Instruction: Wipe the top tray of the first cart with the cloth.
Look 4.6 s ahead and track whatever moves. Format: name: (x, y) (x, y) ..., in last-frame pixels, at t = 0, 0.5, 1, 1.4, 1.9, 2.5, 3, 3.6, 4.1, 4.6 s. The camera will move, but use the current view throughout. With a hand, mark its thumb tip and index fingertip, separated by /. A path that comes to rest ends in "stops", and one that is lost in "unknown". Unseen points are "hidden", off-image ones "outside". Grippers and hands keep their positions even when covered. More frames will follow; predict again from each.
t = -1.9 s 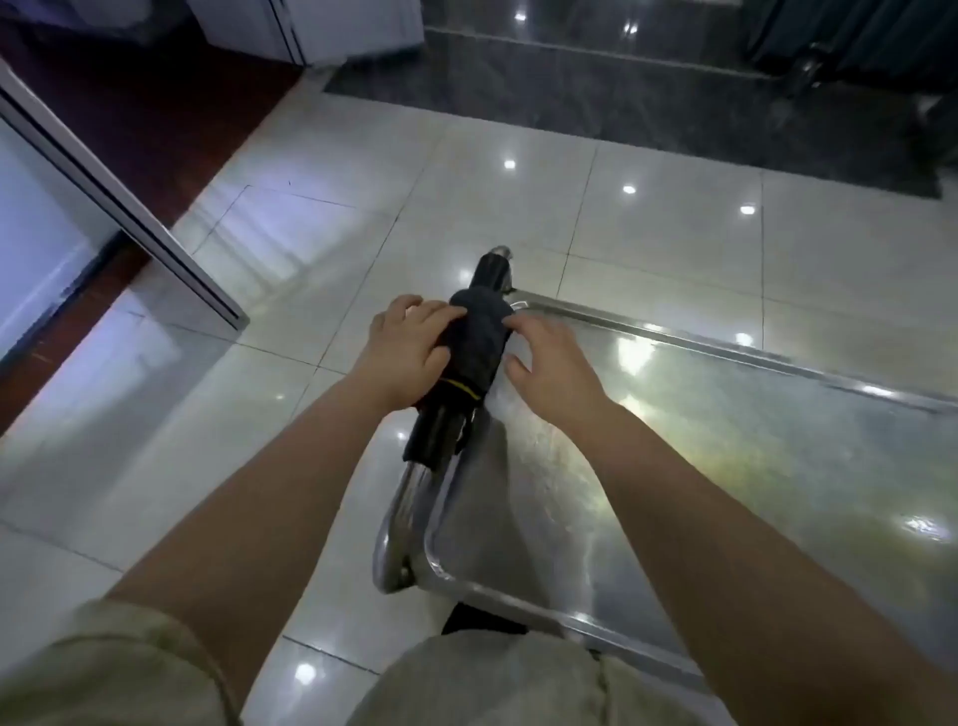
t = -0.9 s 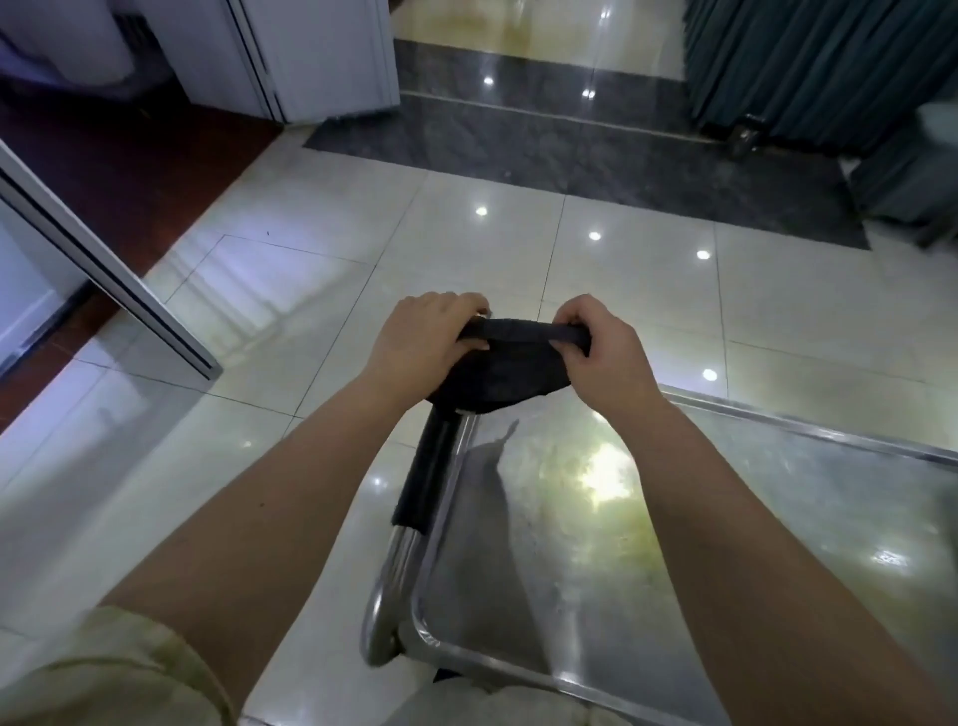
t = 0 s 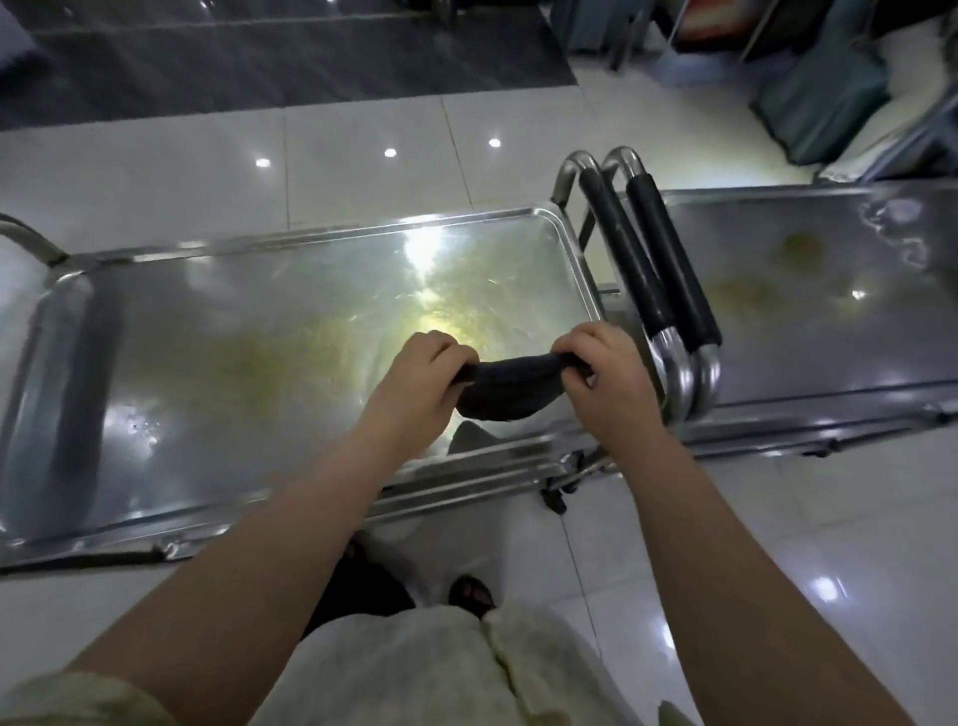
dark folded cloth: (512, 385) (527, 406) (537, 401) (527, 333) (516, 326) (495, 240) (487, 341) (477, 395) (409, 261) (489, 257)
left hand: (454, 377)/(467, 365) (470, 373)/(478, 352) (414, 334)/(413, 297) (412, 328)/(409, 299) (412, 327)/(410, 299) (412, 326)/(410, 299) (405, 326)/(406, 298) (366, 312)/(357, 289) (364, 313)/(353, 293) (360, 308)/(352, 285)
right hand: (575, 370)/(556, 358) (573, 370)/(562, 340) (500, 410)/(510, 369) (494, 336)/(498, 303) (480, 329)/(485, 295) (457, 242)/(464, 214) (447, 343)/(449, 309) (438, 413)/(430, 372) (365, 263)/(371, 234) (448, 258)/(462, 229)

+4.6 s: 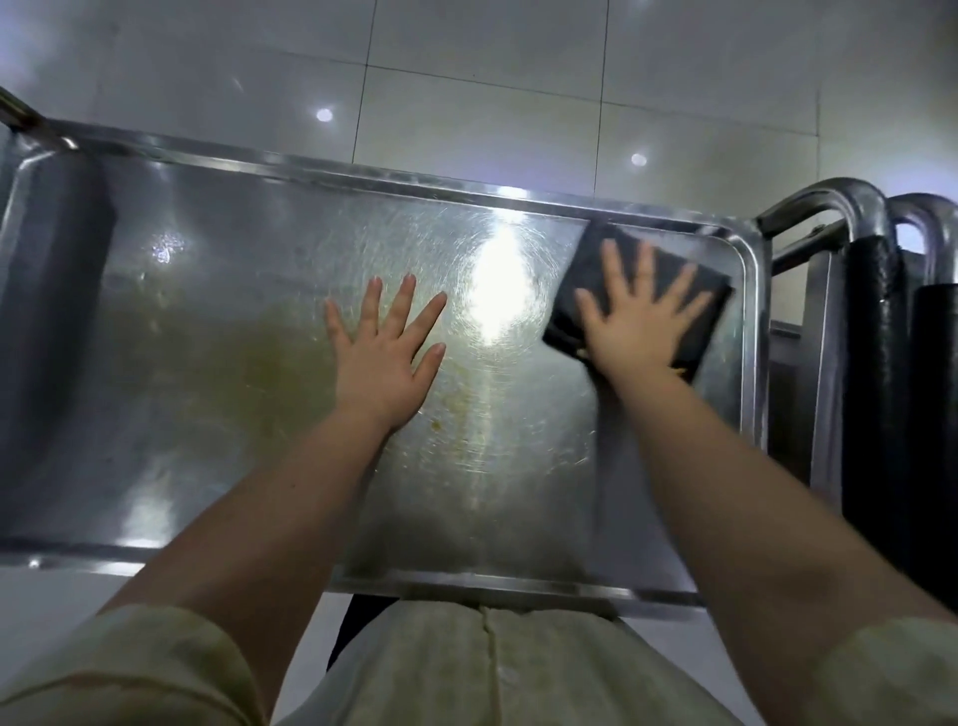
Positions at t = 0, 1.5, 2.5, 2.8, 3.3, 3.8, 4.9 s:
dark folded cloth: (638, 304) (637, 498) (546, 526) (634, 543) (404, 486) (484, 499) (583, 432)
left hand: (437, 338)/(433, 291) (437, 342)/(441, 295) (437, 345)/(437, 297) (416, 350)/(423, 302) (273, 369)/(275, 319) (277, 368)/(276, 317) (282, 366)/(280, 315)
right hand: (580, 289)/(614, 244) (595, 488)/(617, 435) (483, 528)/(506, 465) (586, 533)/(615, 476) (343, 500)/(363, 434) (420, 487)/(457, 429) (529, 414)/(575, 373)

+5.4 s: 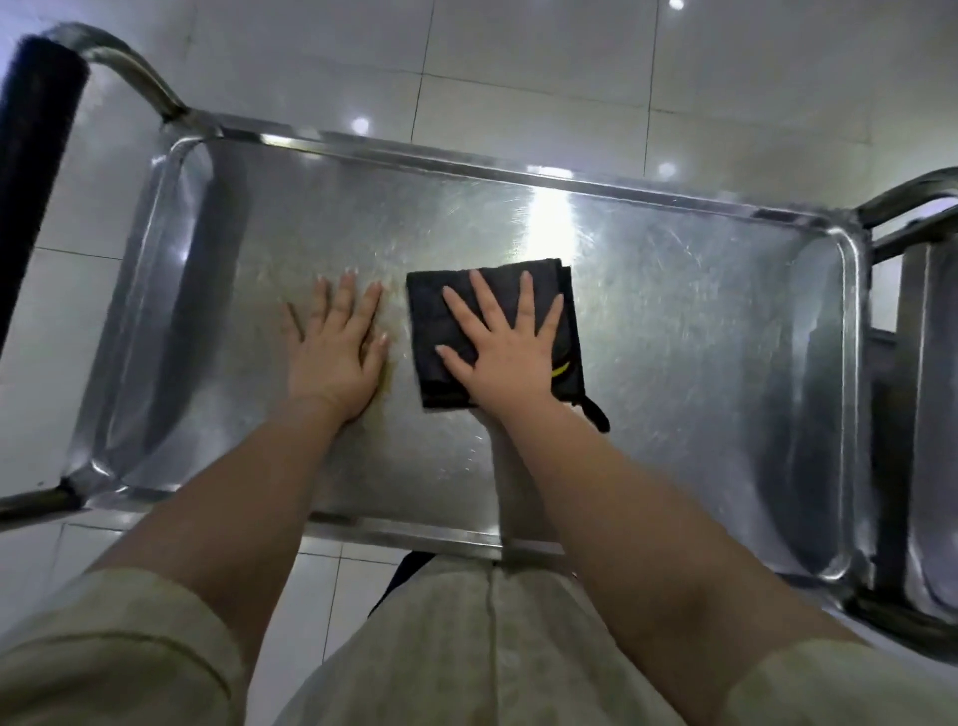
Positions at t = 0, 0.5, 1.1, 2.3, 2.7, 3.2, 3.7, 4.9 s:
dark folded cloth: (494, 335) (508, 308) (569, 247) (460, 419) (494, 224) (470, 429) (540, 344) (429, 422)
left hand: (380, 334)/(372, 285) (379, 330)/(371, 282) (376, 324)/(370, 274) (368, 312)/(363, 260) (367, 310)/(363, 260) (372, 311)/(366, 260) (374, 310)/(369, 260) (362, 303)/(360, 260)
right hand: (441, 347)/(453, 289) (451, 304)/(474, 251) (516, 229)/(551, 190) (410, 416)/(442, 366) (439, 211)/(475, 172) (418, 427)/(443, 371) (488, 342)/(514, 293) (372, 428)/(394, 371)

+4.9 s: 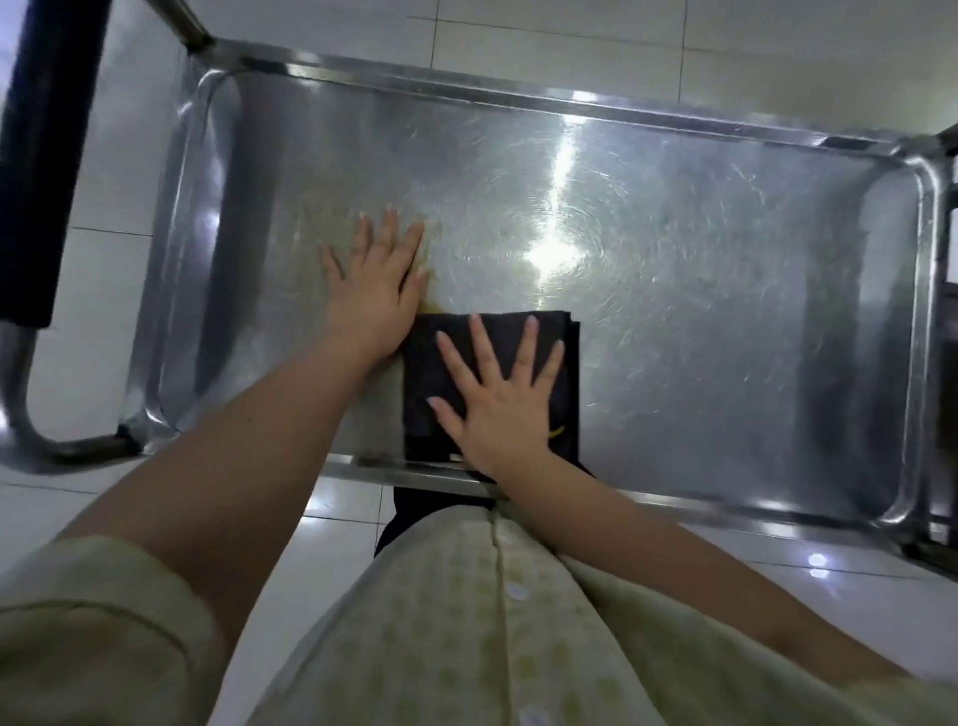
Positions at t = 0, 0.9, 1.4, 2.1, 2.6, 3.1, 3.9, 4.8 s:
dark folded cloth: (491, 389) (371, 352) (229, 381) (224, 383) (350, 389) (355, 324) (441, 248) (300, 210)
left hand: (419, 268)/(413, 221) (443, 349)/(431, 294) (298, 375)/(281, 324) (303, 373)/(271, 318) (423, 400)/(407, 332) (431, 331)/(414, 265) (510, 263)/(501, 197) (370, 214)/(343, 150)
right hand: (435, 397)/(452, 338) (541, 374)/(563, 323) (544, 375)/(563, 322) (506, 397)/(519, 345) (507, 400)/(519, 346) (511, 393)/(527, 343) (528, 309)/(554, 258) (502, 260)/(522, 214)

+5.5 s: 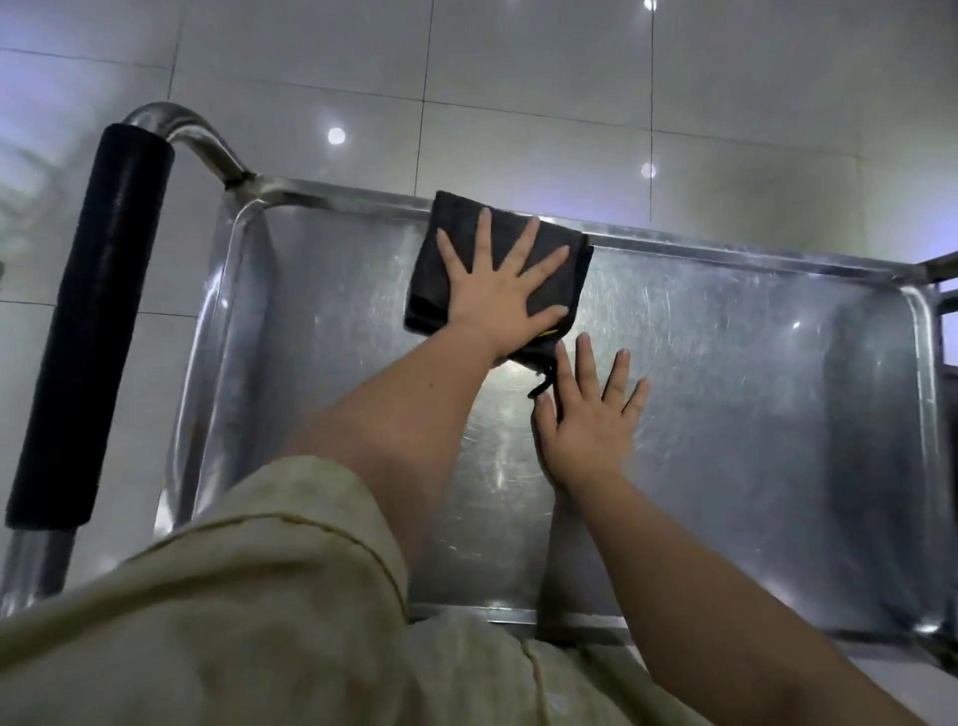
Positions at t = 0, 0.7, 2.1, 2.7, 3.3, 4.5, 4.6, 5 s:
dark folded cloth: (497, 278) (456, 288) (262, 581) (367, 335) (422, 554) (807, 540) (783, 534) (702, 530)
left hand: (564, 307)/(556, 246) (525, 308)/(512, 247) (336, 592)/(320, 514) (442, 339)/(421, 279) (497, 571)/(476, 493) (508, 424)/(500, 369) (509, 426)/(497, 368) (518, 431)/(497, 366)
right hand: (547, 392)/(566, 343) (545, 391)/(563, 343) (541, 400)/(556, 352) (545, 397)/(558, 350) (629, 453)/(636, 405) (756, 519)/(780, 468) (728, 511)/(757, 459) (649, 529)/(659, 465)

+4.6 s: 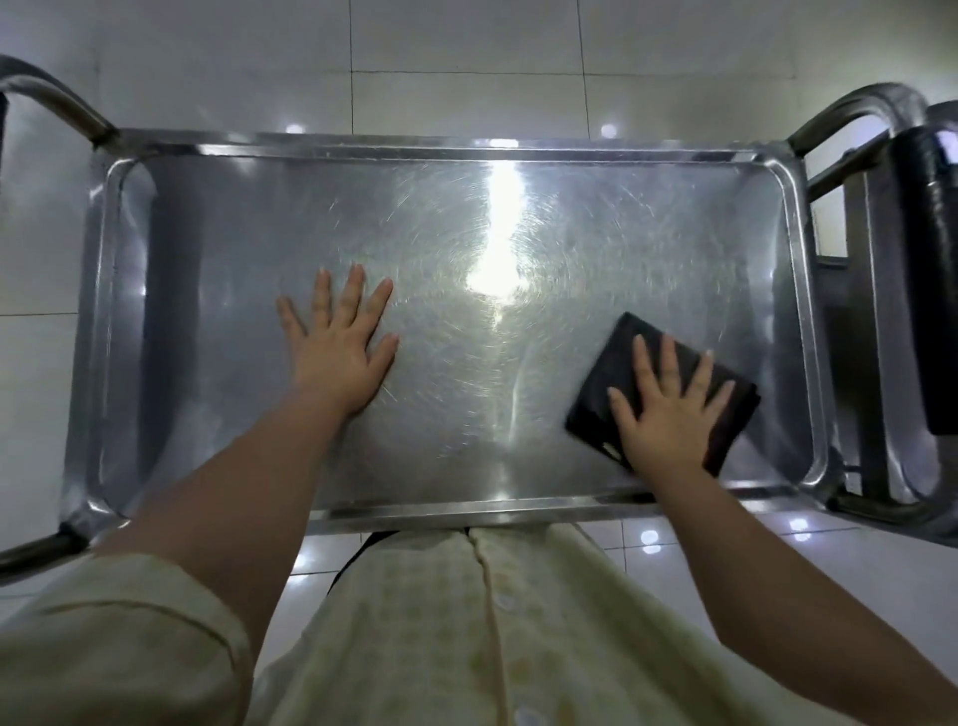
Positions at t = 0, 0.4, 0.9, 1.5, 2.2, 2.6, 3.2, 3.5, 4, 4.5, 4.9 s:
dark folded cloth: (662, 403) (587, 408) (508, 426) (753, 414) (757, 381) (761, 380) (609, 337) (647, 304) (593, 198) (653, 211) (466, 410)
left hand: (393, 331)/(380, 282) (401, 335)/(381, 280) (400, 337)/(379, 282) (426, 303)/(406, 251) (436, 301)/(414, 246) (505, 316)/(495, 268) (499, 309)/(494, 262) (499, 307)/(494, 263) (482, 298)/(480, 257) (376, 294)/(361, 250) (372, 316)/(377, 275)
right hand: (611, 388)/(638, 340) (538, 414)/(545, 356) (456, 440)/(457, 378) (701, 408)/(715, 357) (715, 370)/(740, 326) (716, 372)/(737, 326) (559, 341)/(570, 288) (607, 293)/(627, 246) (550, 182)/(582, 138) (614, 193)/(648, 155) (417, 431)/(414, 371)

